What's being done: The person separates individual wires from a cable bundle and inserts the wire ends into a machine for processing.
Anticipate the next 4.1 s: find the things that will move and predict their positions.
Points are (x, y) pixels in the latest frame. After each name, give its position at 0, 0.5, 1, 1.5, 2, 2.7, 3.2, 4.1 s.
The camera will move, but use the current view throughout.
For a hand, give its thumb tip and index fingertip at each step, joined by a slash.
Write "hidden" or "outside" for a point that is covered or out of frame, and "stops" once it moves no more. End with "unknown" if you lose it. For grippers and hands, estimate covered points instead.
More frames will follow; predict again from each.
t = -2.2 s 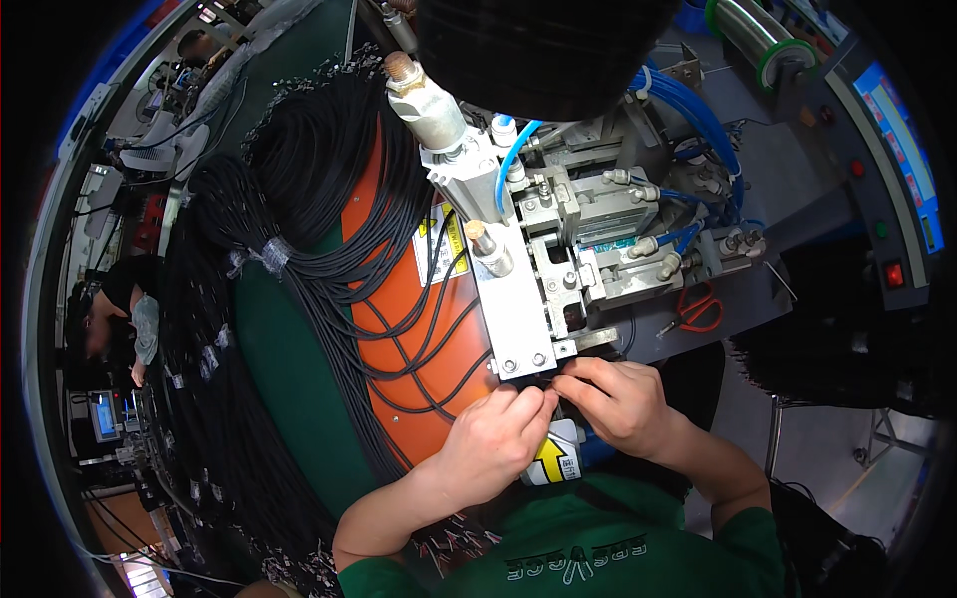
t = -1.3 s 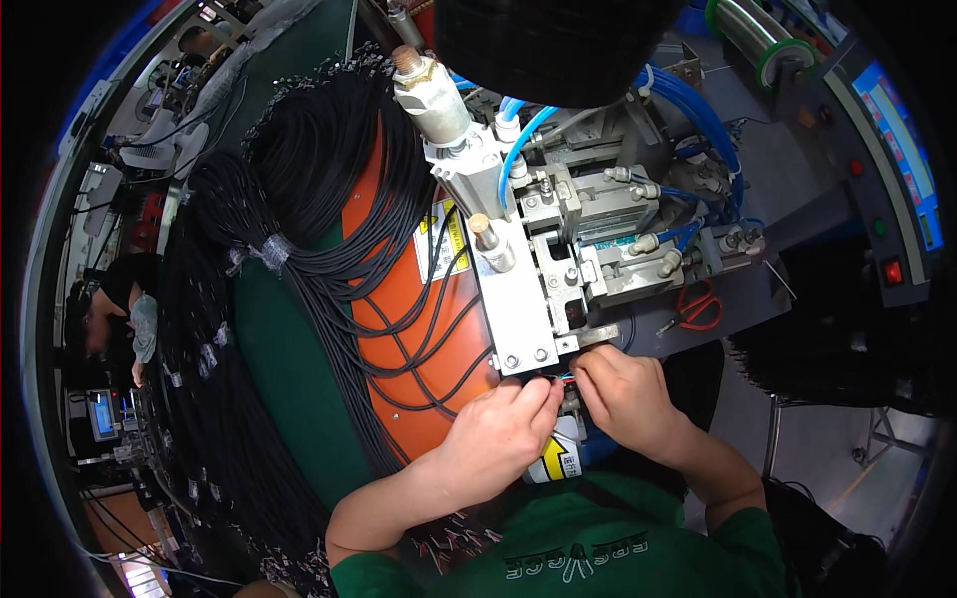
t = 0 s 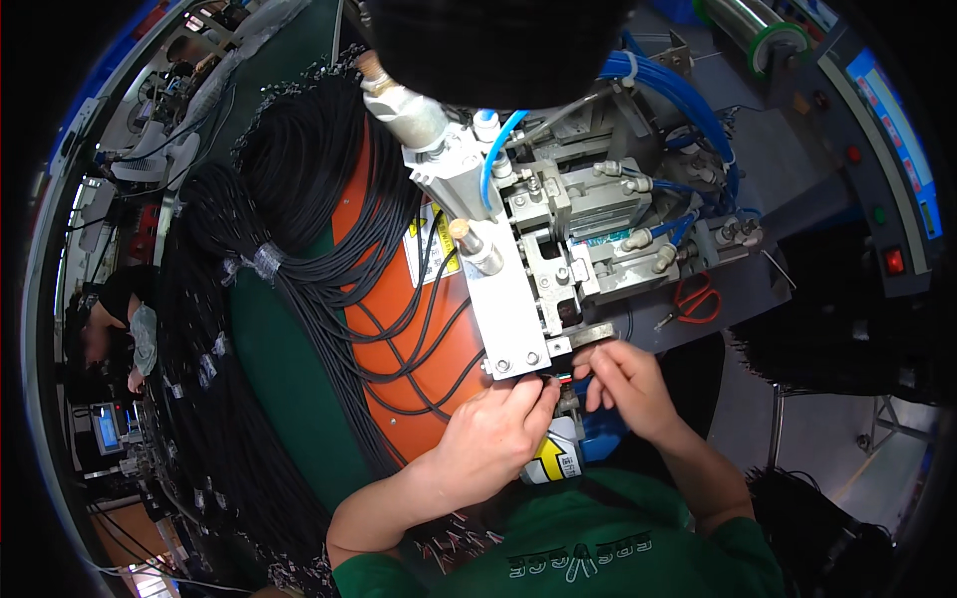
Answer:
bundle of black cables: (325, 344) (325, 344) (343, 362) (324, 366) (335, 346) stops
left hand: (534, 427)/(551, 387) (489, 420)/(502, 394) (370, 431)/(352, 399) (474, 474)/(477, 432) (540, 434)/(529, 407) (547, 426)/(534, 410) (537, 433)/(539, 414) (537, 434)/(556, 383)
right hand: (592, 358)/(578, 366) (578, 363)/(580, 363) (396, 519)/(400, 494) (510, 482)/(488, 489) (578, 397)/(560, 369) (550, 422)/(535, 383) (572, 405)/(555, 396) (576, 383)/(580, 378)

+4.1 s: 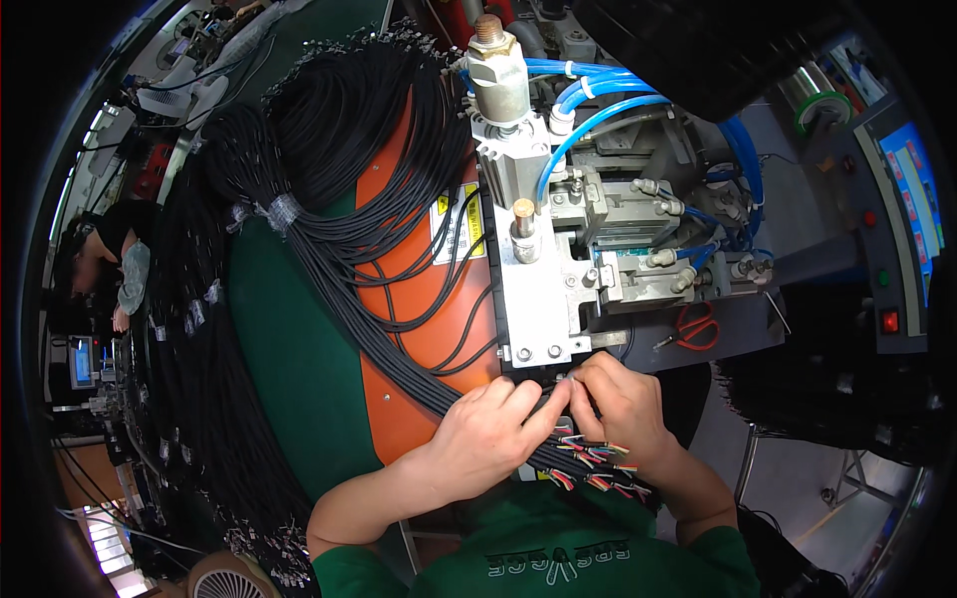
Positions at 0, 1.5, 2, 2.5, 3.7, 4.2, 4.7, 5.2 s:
single black cable: (550, 387) (480, 363) stops
single black cable: hidden (542, 403) (554, 398) (557, 396) (550, 386) (551, 381) stops
left hand: (530, 431)/(557, 383) (534, 432)/(531, 404) (564, 430)/(549, 406) (564, 430)/(550, 402) (532, 426)/(556, 388) (538, 420)/(550, 389) (530, 422)/(549, 389) (526, 423)/(562, 378)
right hand: (575, 386)/(580, 382) (560, 409)/(551, 394) (566, 415)/(557, 375) (576, 402)/(558, 385) (572, 388)/(575, 381) (572, 383)/(578, 376) (569, 381)/(574, 376) (565, 379)/(572, 373)

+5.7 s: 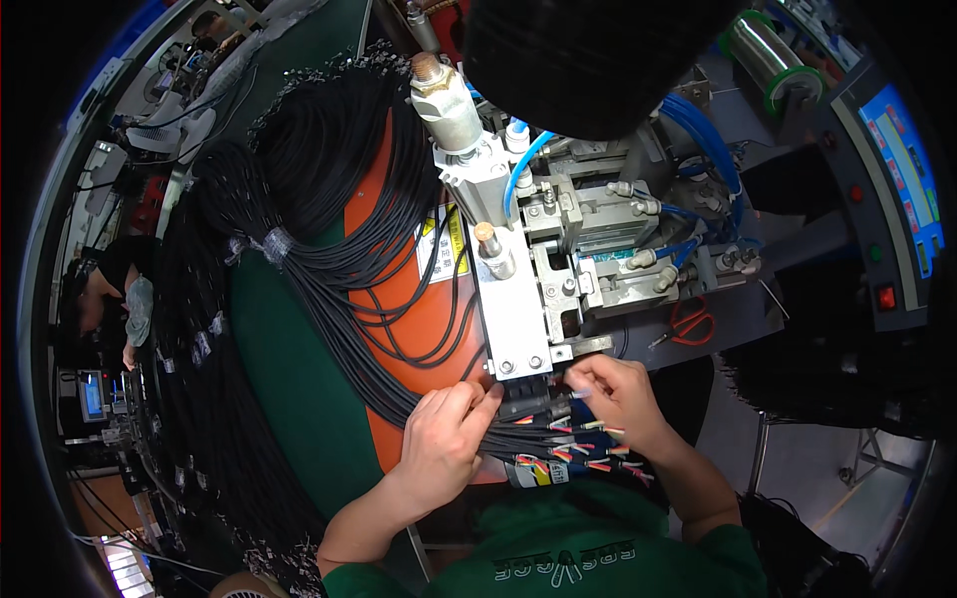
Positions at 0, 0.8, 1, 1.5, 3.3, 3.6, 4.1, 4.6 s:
single black cable: hidden (555, 412) (538, 405) (549, 411) hidden (470, 375) stops
single black cable: hidden hidden hidden hidden hidden (533, 411) (557, 401) (550, 405)
left hand: (475, 430)/(498, 394) (530, 447)/(537, 417) (542, 450)/(530, 426) (543, 457)/(538, 430) (491, 427)/(505, 392) (516, 451)/(525, 416) (542, 443)/(553, 403) (552, 434)/(543, 410)
right hand: (565, 390)/(569, 384) (562, 418)/(559, 400) (552, 422)/(546, 391) (569, 407)/(554, 400) (570, 393)/(571, 381) (556, 421)/(544, 398) (562, 402)/(559, 393) (566, 405)/(551, 386)

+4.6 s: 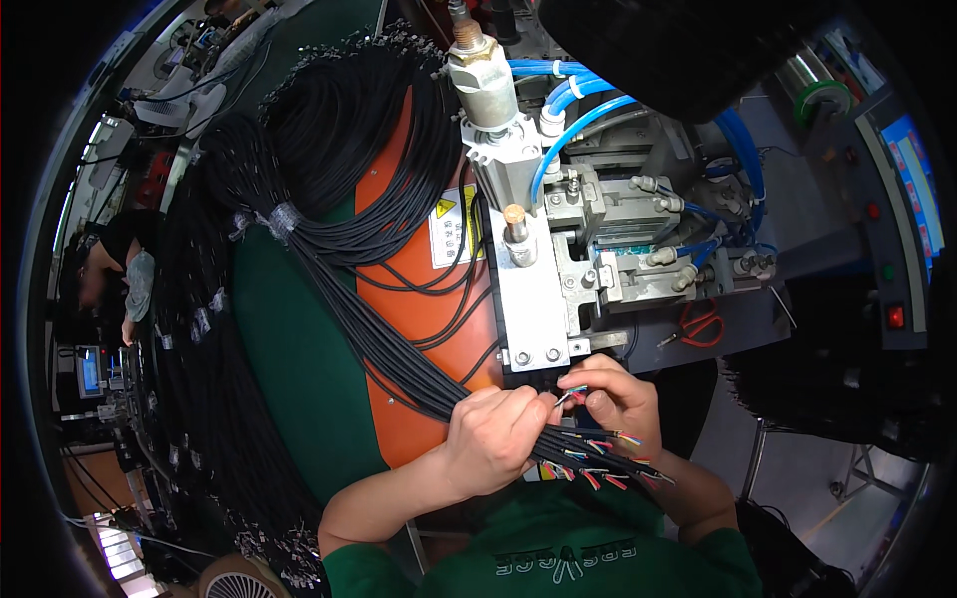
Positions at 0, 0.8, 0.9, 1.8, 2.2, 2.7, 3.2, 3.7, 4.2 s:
single black cable: (559, 399) (553, 382) (553, 383) (553, 380) (547, 376) (480, 359) stops
single black cable: hidden hidden hidden hidden hidden hidden (538, 405) (552, 407) (559, 405)
left hand: (559, 429)/(552, 405) (535, 425)/(549, 387) (533, 426)/(550, 388) (537, 427)/(564, 384) (528, 428)/(548, 387) (508, 432)/(519, 393) (525, 435)/(530, 392) (535, 441)/(546, 414) (554, 432)/(550, 416)
right hand: (575, 401)/(561, 380) (575, 389)/(583, 387) (576, 388)/(582, 385) (577, 390)/(580, 382) (569, 376)/(576, 376) (513, 437)/(500, 414) (555, 410)/(546, 391) (556, 417)/(553, 399) (580, 412)/(560, 391)

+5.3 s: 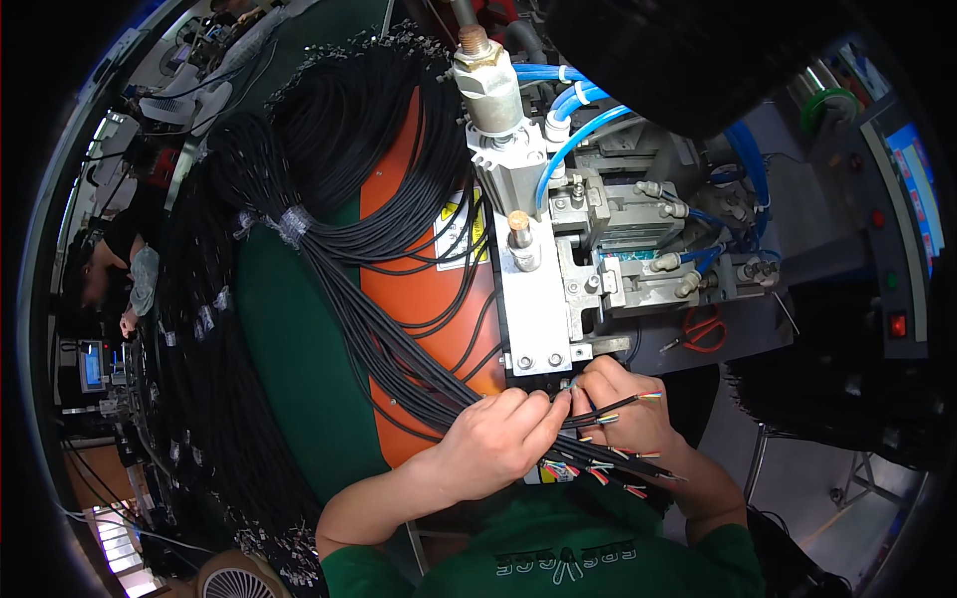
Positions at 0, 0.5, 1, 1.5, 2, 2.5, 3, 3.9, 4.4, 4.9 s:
left hand: (537, 435)/(568, 394) (538, 430)/(562, 388) (546, 425)/(564, 390) (544, 426)/(568, 387) (494, 422)/(506, 391) (531, 454)/(545, 408) (514, 454)/(551, 418) (548, 456)/(547, 434) (556, 445)/(545, 425) (559, 429)/(543, 433)
right hand: (574, 396)/(585, 392) (576, 397)/(579, 387) (573, 387)/(577, 369) (574, 381)/(582, 379) (584, 383)/(588, 386) (584, 408)/(570, 392) (568, 419)/(558, 405) (576, 409)/(561, 399) (566, 414)/(567, 390) (580, 397)/(565, 397)

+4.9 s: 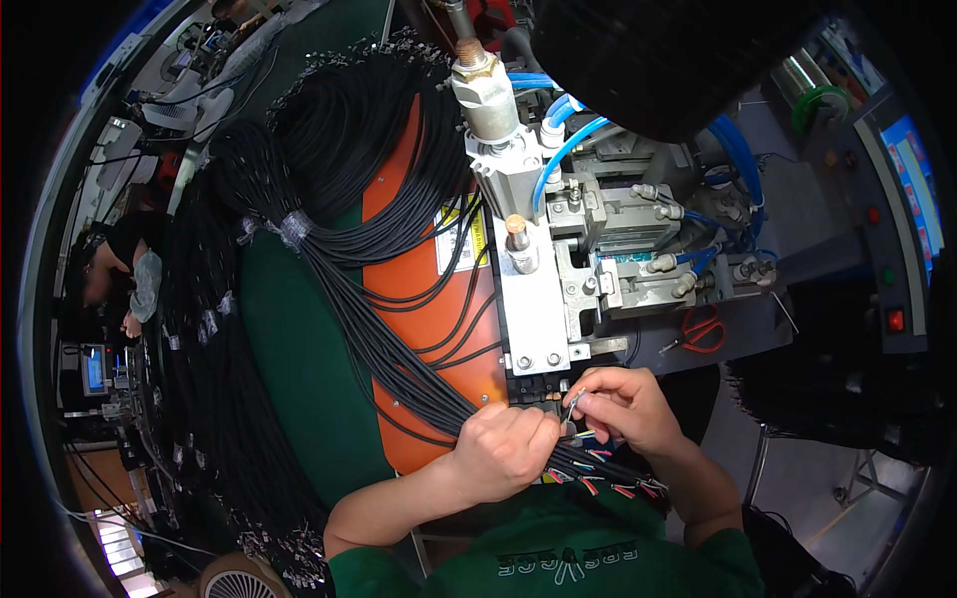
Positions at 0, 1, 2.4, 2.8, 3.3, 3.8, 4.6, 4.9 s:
single black cable: (565, 417) (557, 396) (558, 388) (556, 384) (484, 366) stops
left hand: (560, 429)/(544, 433) (530, 443)/(555, 395) (533, 435)/(558, 394) (538, 428)/(556, 392) (518, 437)/(527, 394) (550, 427)/(546, 407) (553, 425)/(549, 412) (536, 439)/(550, 420)
right hand: (580, 398)/(565, 398) (576, 398)/(583, 392) (578, 398)/(580, 389) (575, 383)/(580, 375) (563, 417)/(559, 387) (568, 394)/(569, 393) (572, 410)/(564, 382) (578, 408)/(561, 396)

